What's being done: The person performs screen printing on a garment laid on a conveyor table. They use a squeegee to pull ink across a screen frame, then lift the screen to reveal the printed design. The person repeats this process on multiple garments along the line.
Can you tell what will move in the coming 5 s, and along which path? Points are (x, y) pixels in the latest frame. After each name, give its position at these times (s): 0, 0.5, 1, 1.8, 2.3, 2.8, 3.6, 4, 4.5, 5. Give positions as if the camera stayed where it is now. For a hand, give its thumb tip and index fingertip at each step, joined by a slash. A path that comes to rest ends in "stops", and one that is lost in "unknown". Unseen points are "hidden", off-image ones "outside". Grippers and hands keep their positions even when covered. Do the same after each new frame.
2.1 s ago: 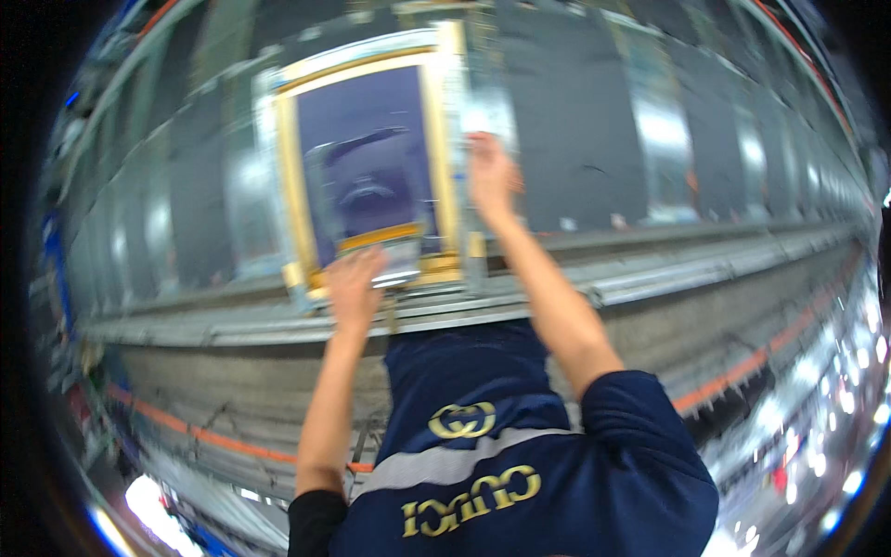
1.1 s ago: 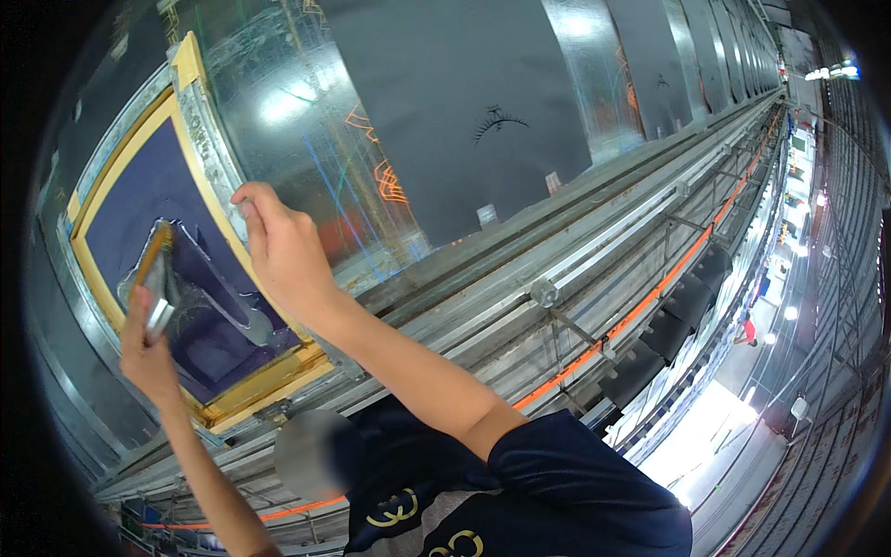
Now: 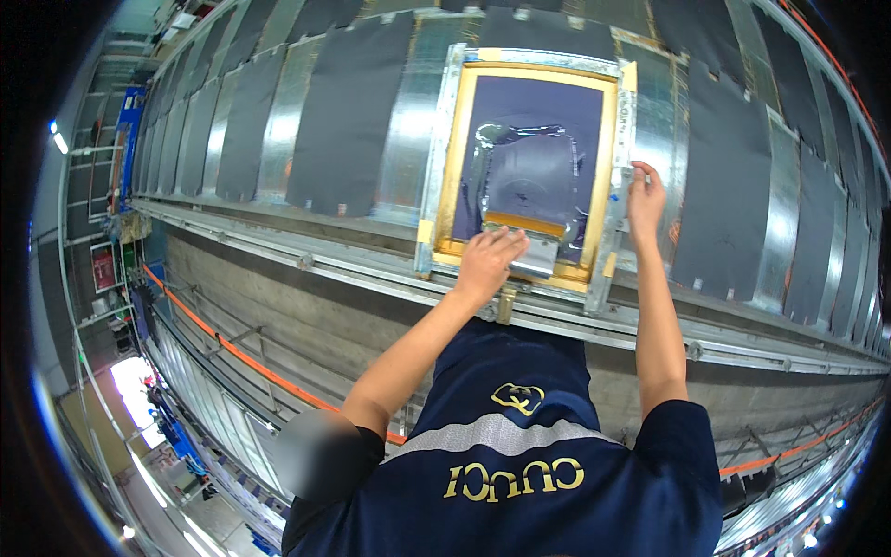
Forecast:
screen printing frame with purple mesh: (529, 167) (358, 135) (372, 136) (349, 152) (358, 152) (356, 152) (310, 147) (248, 150) (259, 152) (260, 153)
metal-handled squeegee with amber blade: (522, 242) (357, 213) (335, 226) (329, 237) (355, 138) (350, 143) (311, 206) (247, 200) (248, 169) (247, 189)
left hand: (506, 259)/(528, 239) (341, 238)/(355, 212) (319, 244)/(330, 221) (317, 255)/(331, 236) (344, 145)/(354, 135) (341, 151)/(349, 141) (306, 222)/(311, 204) (245, 211)/(248, 196) (245, 175)/(248, 165) (244, 195)/(248, 188)
right hand: (636, 170)/(630, 166) (440, 129)/(443, 127) (404, 151)/(412, 144) (419, 152)/(426, 143) (430, 149)/(438, 142) (429, 147)/(435, 139) (381, 119)/(387, 117) (292, 137)/(297, 136) stops

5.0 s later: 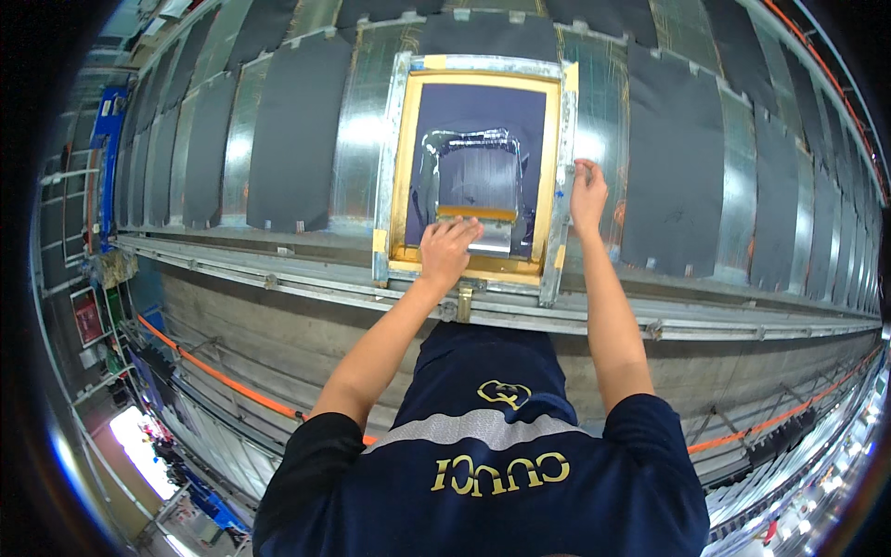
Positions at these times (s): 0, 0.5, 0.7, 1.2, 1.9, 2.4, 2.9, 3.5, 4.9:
screen printing frame with purple mesh: (477, 170) (478, 168) (478, 170) (348, 156) (328, 163) (322, 166) (325, 163) (235, 168) (230, 170)
metal-handled squeegee with amber blade: (475, 230) (478, 184) (478, 235) (360, 227) (298, 198) (299, 219) (311, 191) (239, 219) (214, 178)
left hand: (462, 238)/(481, 228) (463, 193)/(480, 183) (467, 248)/(485, 233) (357, 251)/(362, 226) (293, 202)/(303, 194) (294, 226)/(300, 215) (301, 199)/(313, 188) (238, 233)/(239, 213) (211, 185)/(213, 176)
right hand: (582, 165)/(580, 162) (580, 167)/(577, 165) (587, 163)/(583, 160) (448, 138)/(453, 131) (397, 147)/(400, 147) (392, 148)/(395, 147) (397, 148)/(398, 147) (287, 142)/(291, 140) (260, 158)/(265, 152)

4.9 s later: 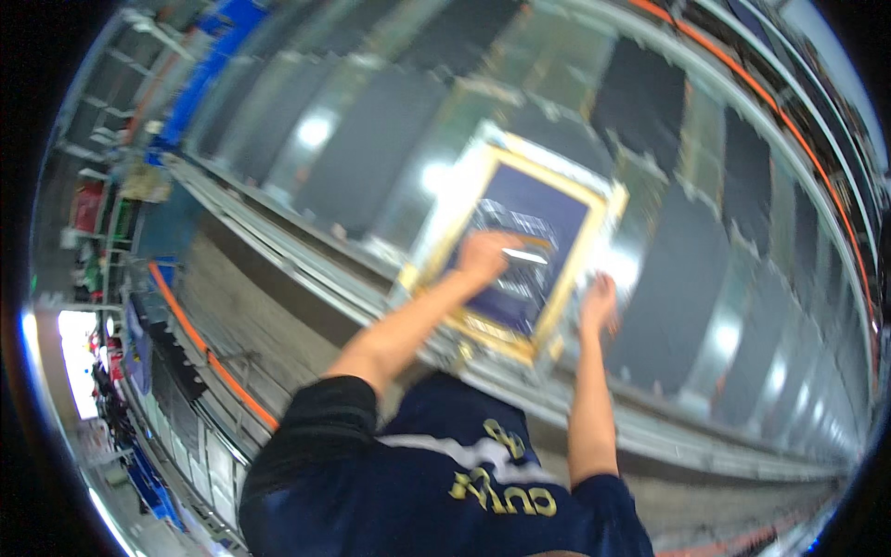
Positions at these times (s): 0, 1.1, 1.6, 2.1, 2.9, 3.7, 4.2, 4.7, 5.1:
screen printing frame with purple mesh: (515, 244) (416, 192) (380, 184) (363, 185) (365, 189) (339, 174) (268, 150) (280, 153) (276, 155)
metal-handled squeegee with amber blade: (515, 251) (385, 253) (343, 237) (343, 228) (349, 195) (320, 233) (253, 194) (243, 205) (269, 146)
left hand: (502, 255)/(515, 248) (383, 269)/(393, 259) (344, 255)/(353, 239) (340, 234)/(347, 231) (340, 200)/(352, 194) (308, 245)/(322, 232) (247, 203)/(256, 193) (238, 210)/(245, 202) (262, 152)/(269, 148)
right hand: (600, 278)/(601, 271) (505, 206)/(508, 201) (454, 190)/(459, 186) (453, 199)/(459, 197) (433, 204)/(438, 203) (419, 181)/(424, 181) (316, 153)/(320, 152) (315, 156)/(320, 154) (310, 157)/(315, 158)

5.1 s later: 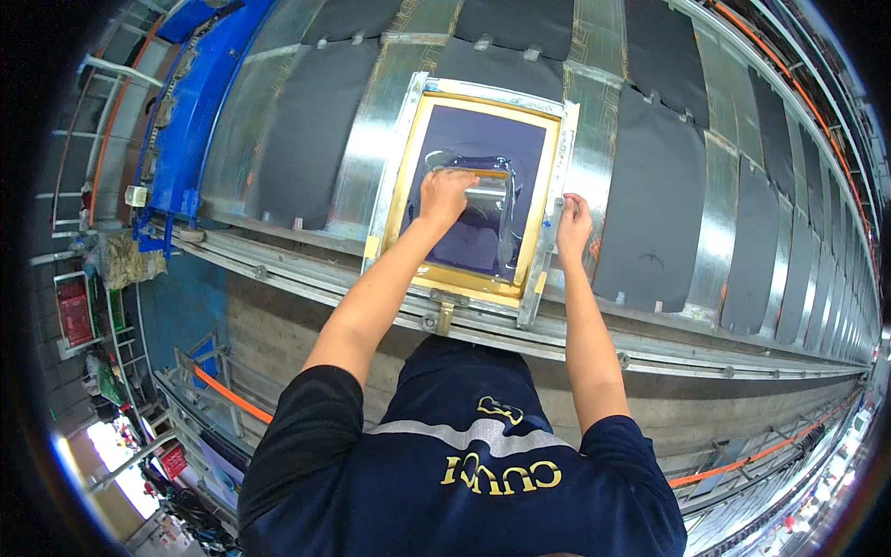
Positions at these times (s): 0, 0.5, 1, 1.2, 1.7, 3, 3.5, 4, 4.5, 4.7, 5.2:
screen printing frame with purple mesh: (473, 192) (474, 193) (471, 192) (461, 180) (305, 163) (302, 167) (302, 168) (294, 164) (292, 160) (270, 145) (122, 236)
metal-handled squeegee with amber blade: (473, 182) (471, 182) (462, 255) (453, 256) (302, 223) (290, 195) (292, 205) (287, 152) (250, 186) (237, 187) (110, 273)
left hand: (458, 192)/(474, 185) (457, 192)/(472, 184) (449, 268)/(468, 253) (437, 271)/(454, 251) (297, 242)/(307, 221) (282, 198)/(291, 188) (286, 210)/(295, 204) (277, 163)/(282, 150) (237, 183)/(248, 188) (220, 183)/(241, 184) (99, 280)/(120, 266)
right hand: (569, 200)/(567, 198) (569, 200)/(568, 198) (573, 193)/(570, 189) (567, 180)/(565, 177) (383, 155)/(387, 152) (370, 158)/(374, 156) (371, 160)/(375, 158) (361, 156)/(365, 153) (365, 156)/(369, 150) (346, 131)/(349, 125) (144, 171)/(154, 143)

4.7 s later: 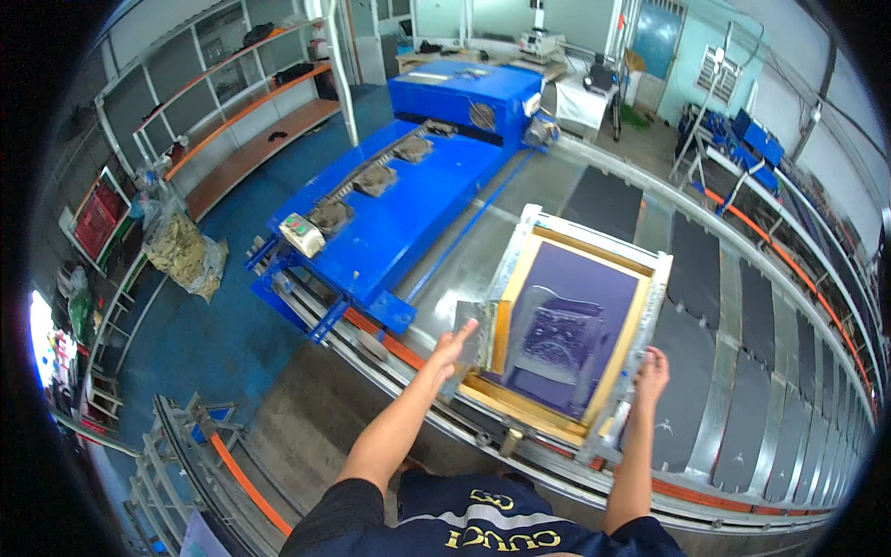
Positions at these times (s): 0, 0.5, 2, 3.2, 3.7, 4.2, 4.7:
screen printing frame with purple mesh: (564, 327) (359, 292) (328, 215) (458, 114) (527, 109) (573, 104) (620, 117)
metal-handled squeegee with amber blade: (480, 336) (270, 303) (246, 247) (425, 92) (508, 79) (556, 77) (612, 92)
left hand: (473, 322)/(474, 332) (249, 296)/(284, 306) (256, 218)/(263, 231) (424, 80)/(423, 88) (511, 68)/(512, 76) (559, 68)/(559, 76) (617, 85)/(614, 91)
right hand: (649, 354)/(647, 350) (569, 292)/(573, 269) (384, 241)/(367, 233) unknown

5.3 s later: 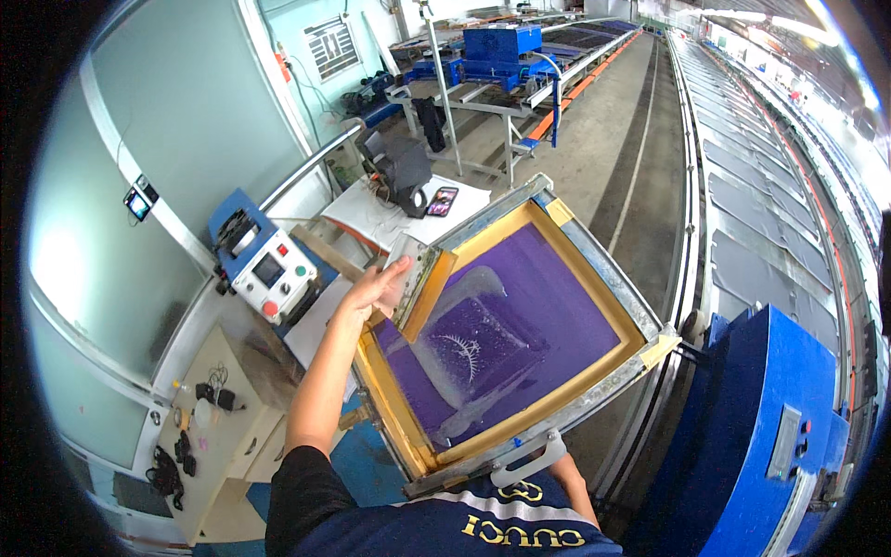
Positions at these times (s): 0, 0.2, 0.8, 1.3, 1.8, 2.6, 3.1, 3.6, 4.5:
screen printing frame with purple mesh: (498, 334) (509, 300) (387, 250) (367, 342) (486, 368) (556, 325) (563, 291) (578, 268) (704, 195)
metal-handled squeegee with amber blade: (415, 285) (433, 257) (303, 266) (352, 402) (567, 404) (654, 315) (647, 265) (660, 215) (760, 122)
small black cube speaker: (373, 146) (373, 146) (373, 146) (373, 146) (373, 146) (373, 146) (310, 190) (304, 219) (304, 219)
left hand: (403, 258)/(401, 267) (421, 230)/(424, 240) (284, 246)/(278, 262) (318, 385)/(320, 417) (565, 397)/(553, 447) (673, 303)/(667, 347) (661, 245)/(675, 289) (667, 190)/(689, 229) (773, 90)/(785, 122)
right hand: (531, 455)/(537, 444) (537, 425)/(543, 417) (437, 250)/(440, 224) (429, 243)/(422, 216) (433, 205)/(418, 203) (332, 180)/(316, 159) (320, 177)/(305, 156) (363, 166)/(358, 161) (483, 168)/(479, 172)

